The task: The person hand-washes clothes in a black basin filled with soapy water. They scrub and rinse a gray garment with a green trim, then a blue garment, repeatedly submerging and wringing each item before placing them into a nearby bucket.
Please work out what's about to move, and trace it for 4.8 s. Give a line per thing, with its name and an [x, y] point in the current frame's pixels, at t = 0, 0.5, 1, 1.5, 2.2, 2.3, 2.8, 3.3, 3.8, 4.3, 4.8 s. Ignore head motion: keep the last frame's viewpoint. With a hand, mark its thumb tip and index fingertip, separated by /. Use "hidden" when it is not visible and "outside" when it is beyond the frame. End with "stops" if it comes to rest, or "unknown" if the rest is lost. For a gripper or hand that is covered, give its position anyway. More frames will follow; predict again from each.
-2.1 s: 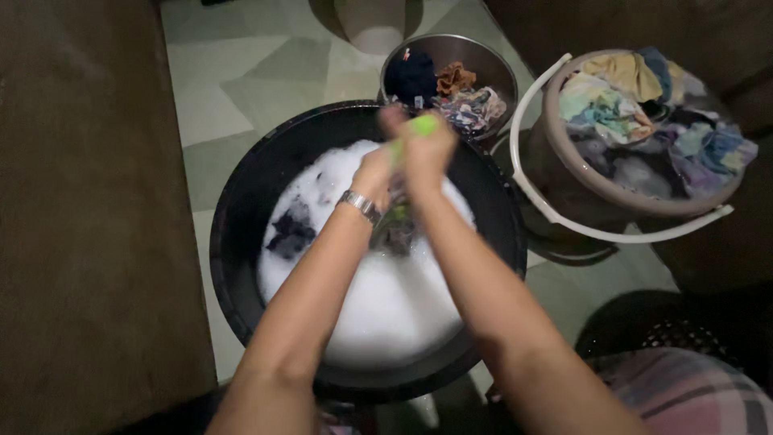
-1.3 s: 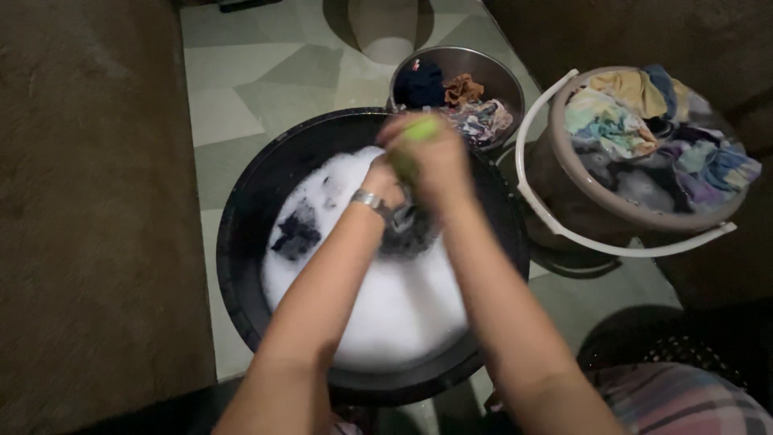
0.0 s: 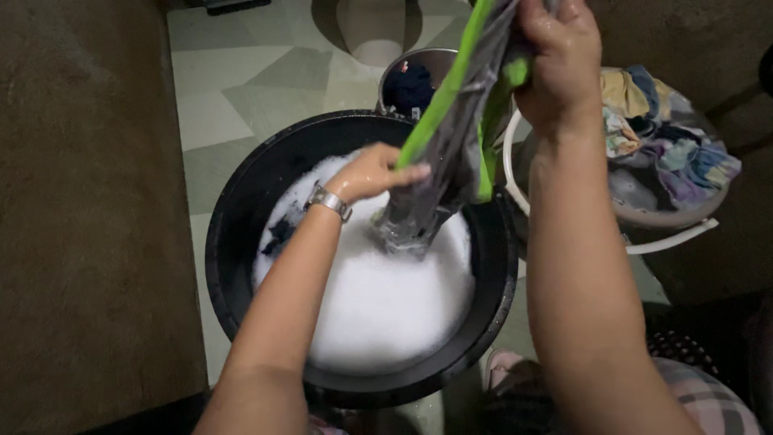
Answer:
gray underwear with green trim: [453, 139] [411, 176] [386, 218] [408, 194] [429, 175] [438, 163] [400, 182] [412, 215] [399, 177] [396, 182] [412, 209]
left hand: [427, 175]/[420, 170] [384, 116]/[404, 129] [384, 127]/[405, 137] [411, 114]/[420, 123] [418, 168]/[413, 169] [418, 175]/[399, 181] [357, 116]/[371, 128] [401, 139]/[413, 144] [349, 99]/[359, 96] [338, 96]/[353, 102] [414, 148]/[420, 160]
right hand: [525, 19]/[518, 5] [455, 109]/[428, 91] [352, 132]/[383, 150] [446, 119]/[426, 140] [490, 85]/[465, 76] [520, 71]/[489, 73] [502, 126]/[464, 104] [390, 114]/[416, 139] [487, 100]/[453, 103] [458, 165]/[446, 144] [392, 98]/[410, 125]

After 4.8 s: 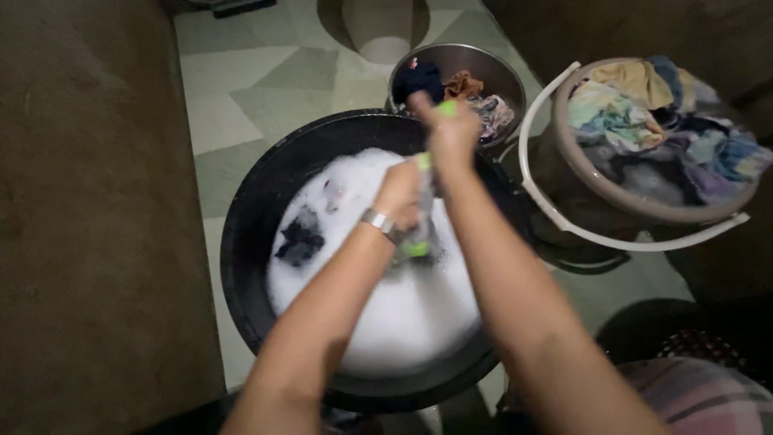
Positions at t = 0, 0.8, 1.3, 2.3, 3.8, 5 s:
gray underwear with green trim: [423, 211] [410, 219] [388, 207] [366, 229] [357, 210] [370, 226]
left hand: [423, 149]/[430, 161] [407, 162]/[420, 173] [352, 142]/[366, 152] [357, 184]/[359, 183] [350, 158]/[351, 159] [320, 243]/[320, 231]
right hand: [401, 101]/[420, 127] [382, 126]/[412, 151] [447, 137]/[430, 150] [385, 168]/[369, 173] [446, 217]/[435, 213] [419, 240]/[420, 207]

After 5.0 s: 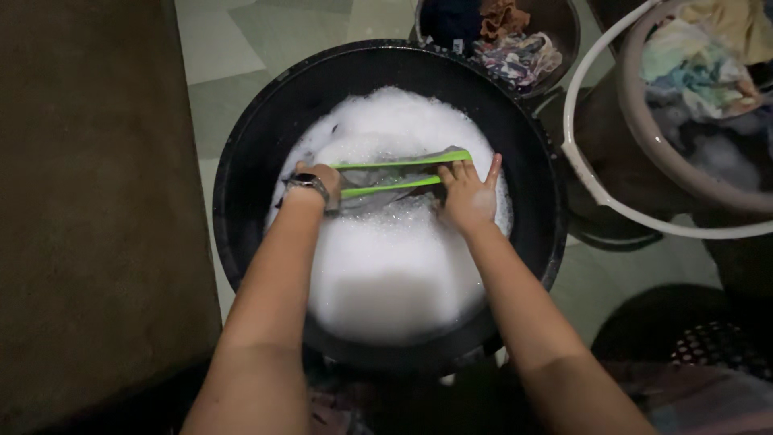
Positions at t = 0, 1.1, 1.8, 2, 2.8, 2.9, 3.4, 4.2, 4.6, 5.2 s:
gray underwear with green trim: [386, 184] [381, 189] [369, 124] [415, 129] [474, 131] [472, 127] [440, 130] [430, 146] [400, 146] [423, 184]
left hand: [331, 198]/[332, 184] [403, 149]/[403, 141] outside outside [401, 49]/[428, 53] [398, 35]/[430, 36] [390, 36]/[408, 47] [434, 54]/[450, 71] [348, 22]/[361, 34] [427, 95]/[446, 98]
right hand: [439, 204]/[445, 167] [385, 167]/[381, 157] [472, 155]/[464, 152] [560, 93]/[526, 89] [632, 27]/[598, 32] [633, 33]/[599, 42] [520, 108]/[501, 65] [463, 22]/[463, 48] [446, 157]/[444, 134] [415, 57]/[424, 77]

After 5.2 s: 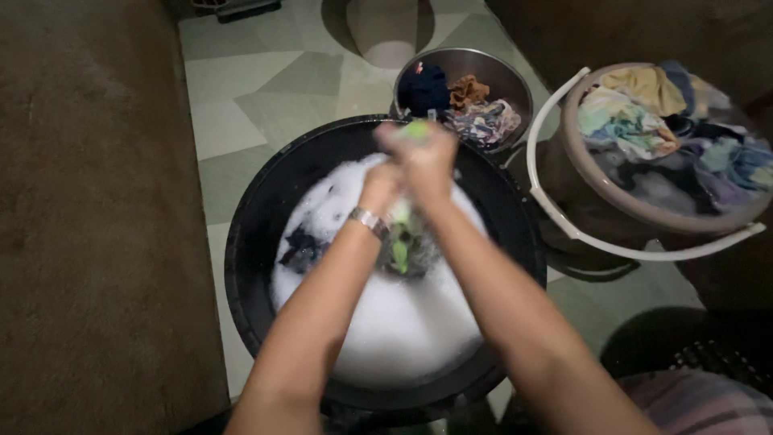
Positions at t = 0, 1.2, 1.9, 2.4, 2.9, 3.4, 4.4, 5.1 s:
gray underwear with green trim: [405, 230] [402, 193] [401, 203] [400, 221] [403, 183] [373, 152] [412, 228] [413, 192]
left hand: [402, 156]/[419, 157] [368, 149]/[386, 151] [389, 157]/[400, 166] [389, 170]/[406, 169] [363, 118]/[393, 117] [299, 111]/[339, 94] [406, 174]/[417, 179] [326, 148]/[351, 155]
right hand: [385, 132]/[393, 146] [453, 161]/[434, 138] [378, 126]/[392, 144] [386, 135]/[403, 142] [455, 121]/[450, 142] [423, 209]/[424, 194] [409, 142]/[419, 165] [497, 92]/[478, 120]

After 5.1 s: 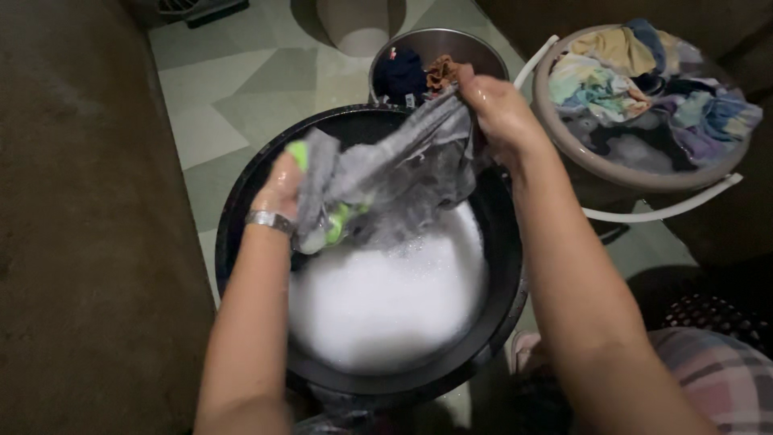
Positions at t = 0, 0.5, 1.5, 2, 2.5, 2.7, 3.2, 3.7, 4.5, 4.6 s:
gray underwear with green trim: [393, 181] [423, 149] [404, 142] [387, 180] [377, 175] [391, 163] [385, 169] [397, 184] [396, 198] [403, 189]
left hand: [301, 145]/[328, 150] [419, 218]/[406, 239] [370, 136]/[372, 132] [390, 109]/[378, 88] [327, 114]/[310, 97] [315, 129]/[301, 118] [300, 97]/[302, 89] [383, 134]/[394, 127] [392, 146]/[402, 151] [380, 143]/[390, 145]
right hand: [462, 71]/[448, 101] [424, 28]/[423, 67] [446, 84]/[447, 45] [401, 183]/[410, 140] [455, 140]/[452, 142] [496, 82]/[485, 83] [448, 161]/[459, 147] [372, 83]/[389, 111] [390, 96]/[402, 114] [432, 79]/[438, 96]

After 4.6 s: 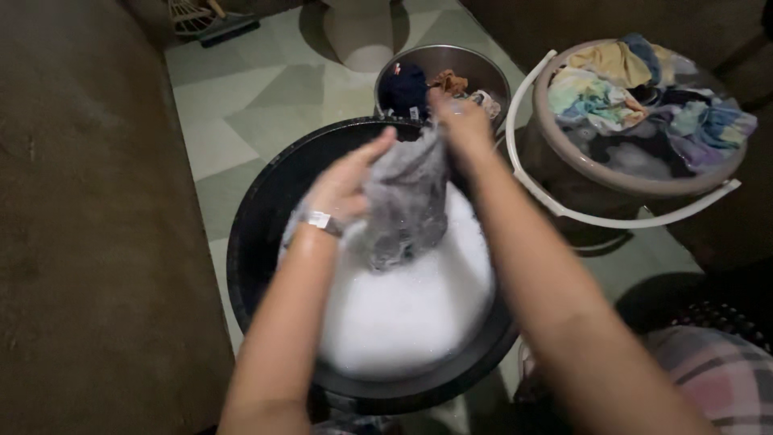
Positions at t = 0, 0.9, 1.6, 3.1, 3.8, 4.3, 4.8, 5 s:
gray underwear with green trim: [407, 196] [406, 175] [383, 208] [395, 205] [381, 193] [388, 196] [432, 145] [386, 183]
left hand: [385, 151]/[395, 153] [362, 131]/[379, 132] [375, 150]/[394, 145] [369, 173]/[373, 185] [401, 105]/[408, 99] [388, 116]/[377, 121] [374, 148]/[366, 151] [336, 111]/[336, 101]
right hand: [435, 90]/[441, 106] [479, 116]/[481, 106] [362, 124]/[372, 134] [417, 114]/[430, 132] [413, 99]/[406, 77] [414, 106]/[407, 104] [521, 6]/[506, 1] [444, 183]/[446, 154]

